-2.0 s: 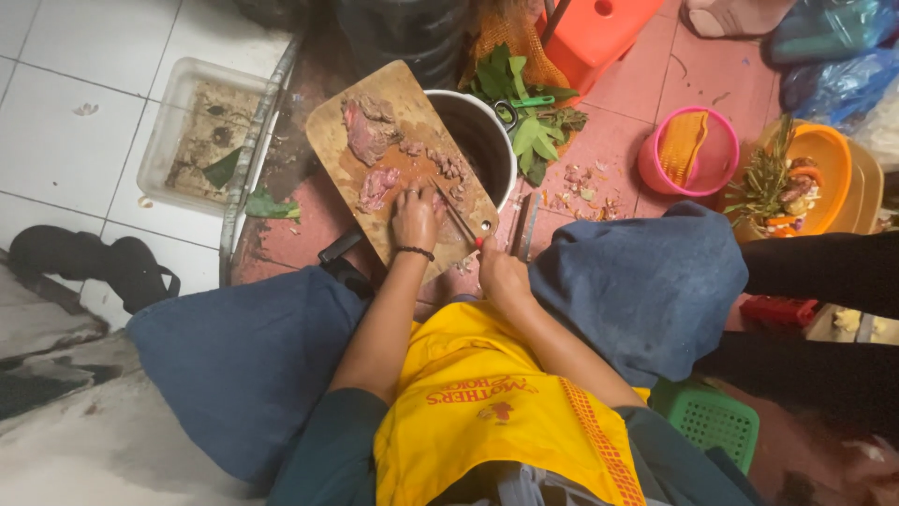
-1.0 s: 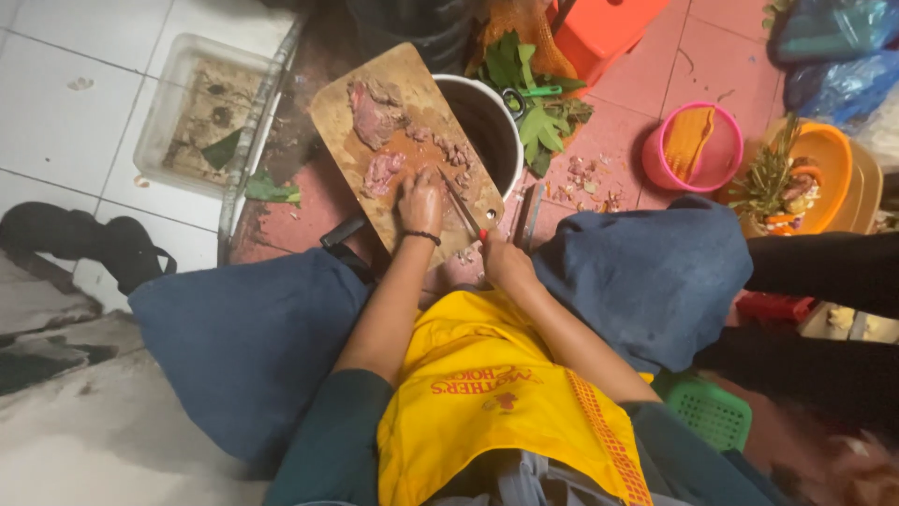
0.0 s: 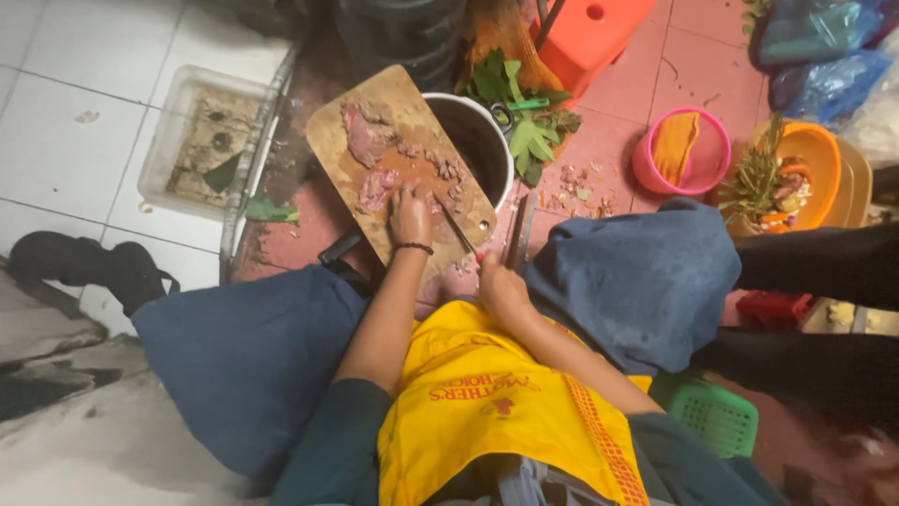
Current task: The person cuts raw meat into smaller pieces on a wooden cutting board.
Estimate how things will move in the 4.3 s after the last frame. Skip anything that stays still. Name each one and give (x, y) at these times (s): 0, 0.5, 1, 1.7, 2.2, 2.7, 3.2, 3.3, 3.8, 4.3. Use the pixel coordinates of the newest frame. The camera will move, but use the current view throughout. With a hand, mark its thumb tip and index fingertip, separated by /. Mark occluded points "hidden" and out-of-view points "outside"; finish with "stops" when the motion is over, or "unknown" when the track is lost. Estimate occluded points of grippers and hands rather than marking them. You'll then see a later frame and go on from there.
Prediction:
small piece of raw meat: (433, 204) (427, 204) (421, 204) (412, 186) (411, 187) (414, 187) (416, 188) (416, 188) (414, 187) (425, 191)
left hand: (424, 197)/(420, 186) (424, 196)/(422, 187) (414, 197)/(407, 187) (430, 202)/(430, 197) (432, 203)/(432, 199) (435, 200)/(429, 192) (392, 202)/(389, 199) (416, 205)/(415, 200) (428, 202)/(426, 198) (426, 201)/(422, 192)

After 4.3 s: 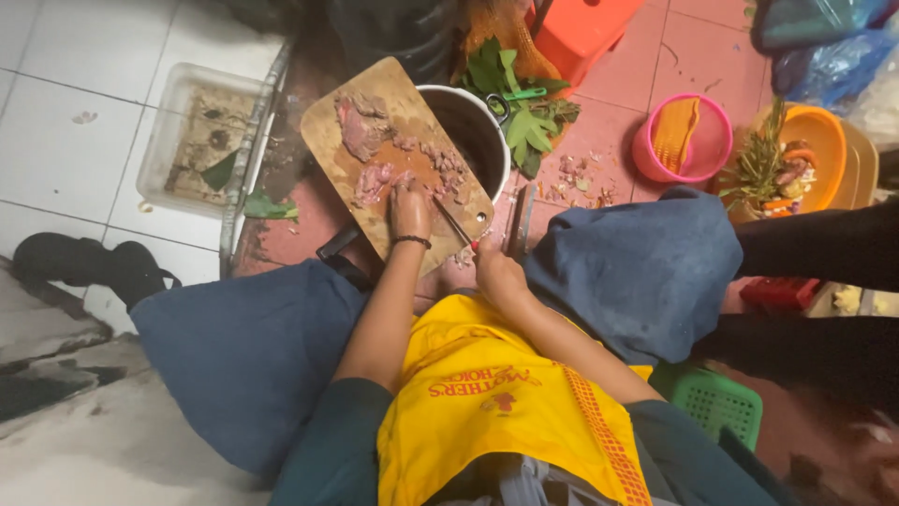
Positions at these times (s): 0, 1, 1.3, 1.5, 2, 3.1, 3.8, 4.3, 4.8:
left hand: (424, 195)/(419, 185) (419, 195)/(421, 195) (408, 191)/(406, 182) (416, 199)/(418, 202) (411, 192)/(412, 185) (393, 186)/(393, 177) (416, 187)/(414, 187) (413, 185)/(413, 182) (409, 203)/(410, 191)

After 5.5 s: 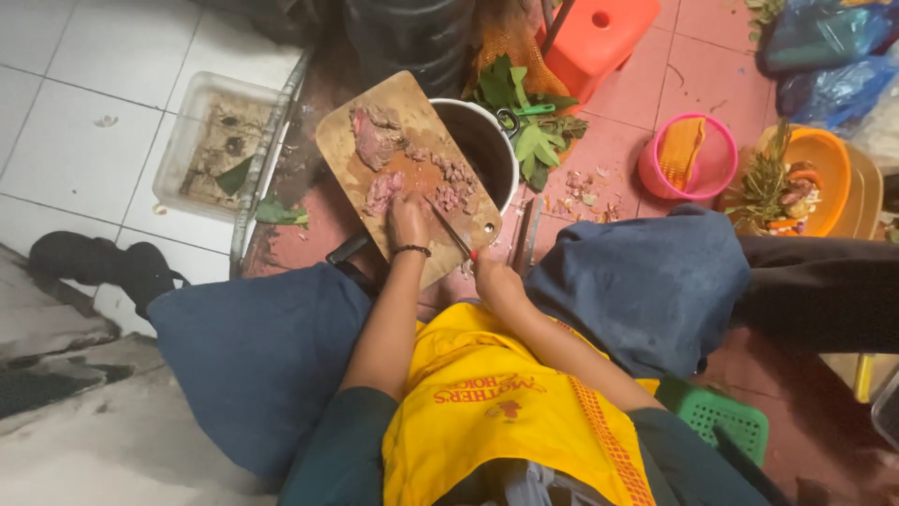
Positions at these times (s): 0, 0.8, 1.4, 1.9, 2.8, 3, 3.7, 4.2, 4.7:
red-handled kitchen knife: (459, 240) (455, 214) (458, 229) (443, 194) (492, 182) (490, 190) (467, 235) stops
left hand: (420, 193)/(416, 196) (424, 189)/(425, 187) (403, 190)/(403, 189) (392, 192)/(389, 181) (421, 202)/(415, 189) (425, 200)/(436, 191) (437, 205)/(436, 199) (435, 201)/(432, 197) (431, 215)/(431, 208)
right hand: (476, 262)/(481, 252) (471, 232)/(474, 234) (470, 254)/(482, 246) (459, 218)/(470, 212) (505, 213)/(520, 205) (504, 221)/(514, 219) (501, 278)/(480, 233) (491, 269)/(471, 228) (500, 282)/(478, 239)

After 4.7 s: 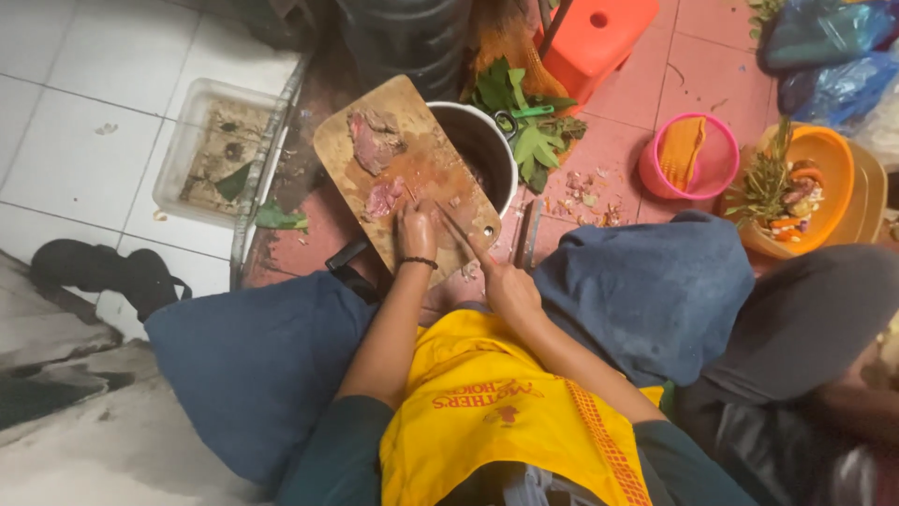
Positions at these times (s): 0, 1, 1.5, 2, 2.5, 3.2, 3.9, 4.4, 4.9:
red-handled kitchen knife: (465, 236) (452, 211) (470, 209) (466, 224) (450, 211) (457, 226) (452, 221) (457, 213) (461, 210)
left hand: (428, 212)/(427, 205) (436, 214)/(435, 215) (432, 203)/(428, 200) (430, 204)/(432, 194) (432, 197)/(433, 194) (427, 202)/(426, 201) (421, 191)/(416, 190) (436, 201)/(431, 199) (434, 208)/(429, 200)
right hand: (497, 279)/(475, 235) (482, 245)/(458, 210) (496, 248)/(478, 214) (498, 263)/(477, 220) (481, 243)/(455, 205) (490, 261)/(471, 227) (482, 258)/(465, 220) (485, 251)/(469, 211) (488, 252)/(471, 206)

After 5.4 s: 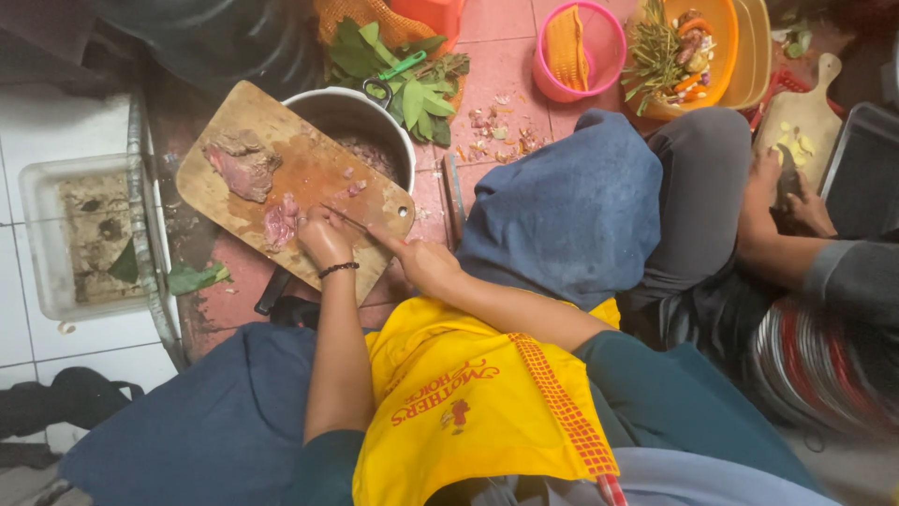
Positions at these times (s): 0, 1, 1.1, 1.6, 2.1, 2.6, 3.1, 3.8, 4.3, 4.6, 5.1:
red-handled kitchen knife: (364, 229) (358, 219) (353, 218) (353, 236) (379, 198) (366, 227) (353, 213) (368, 219) (353, 207) (371, 223) (367, 204)
left hand: (333, 216)/(330, 216) (333, 199)/(333, 201) (333, 205)/(330, 204) (288, 205)/(278, 193) (340, 205)/(328, 201) (334, 213)/(326, 208) (332, 205)/(327, 198) (339, 212)/(329, 209) (334, 193)/(330, 194) (334, 197)/(326, 199) (329, 210)/(325, 204)
right hand: (411, 258)/(374, 224) (398, 243)/(360, 212) (391, 243)/(359, 217) (407, 252)/(365, 234) (424, 228)/(386, 199) (415, 252)/(378, 224) (400, 238)/(361, 212) (420, 245)/(381, 213) (397, 232)/(356, 200) (416, 246)/(377, 218) (412, 233)/(378, 204)

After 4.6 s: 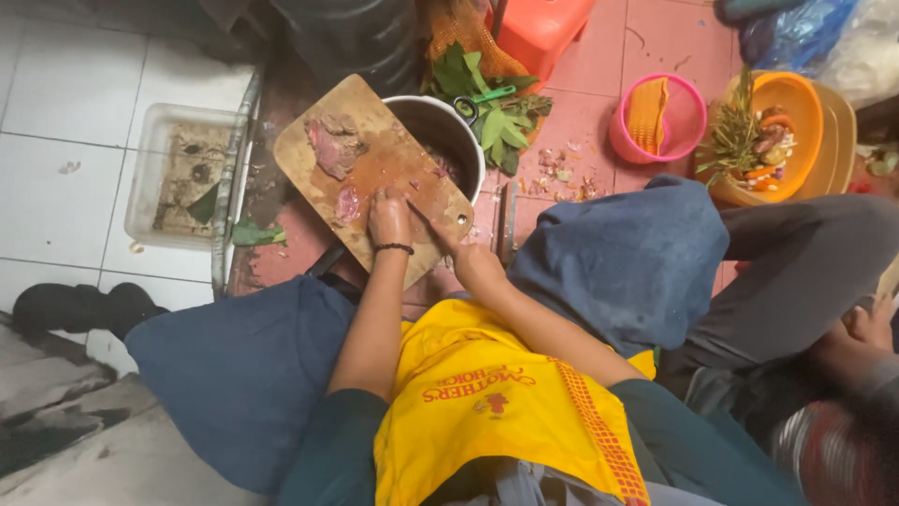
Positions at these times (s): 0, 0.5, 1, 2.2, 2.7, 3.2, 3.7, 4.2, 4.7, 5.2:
red-handled kitchen knife: (431, 225) (434, 207) (421, 221) (427, 226) (424, 226) (426, 218) (428, 214) (428, 230) (418, 222) (423, 242)
left hand: (403, 194)/(395, 194) (395, 204)/(393, 198) (394, 199)/(389, 198) (393, 195)/(391, 200) (389, 195)/(387, 194) (399, 204)/(402, 199) (402, 217)/(405, 205) (396, 212)/(391, 208) (396, 208)/(390, 209) (414, 191)/(416, 180)
right hand: (467, 256)/(437, 221) (467, 243)/(443, 208) (459, 263)/(433, 223) (458, 259)/(433, 225) (451, 260)/(431, 226) (445, 249)/(436, 216) (447, 245)/(437, 214) (460, 265)/(438, 229) (447, 248)/(422, 213) (449, 265)/(422, 233)

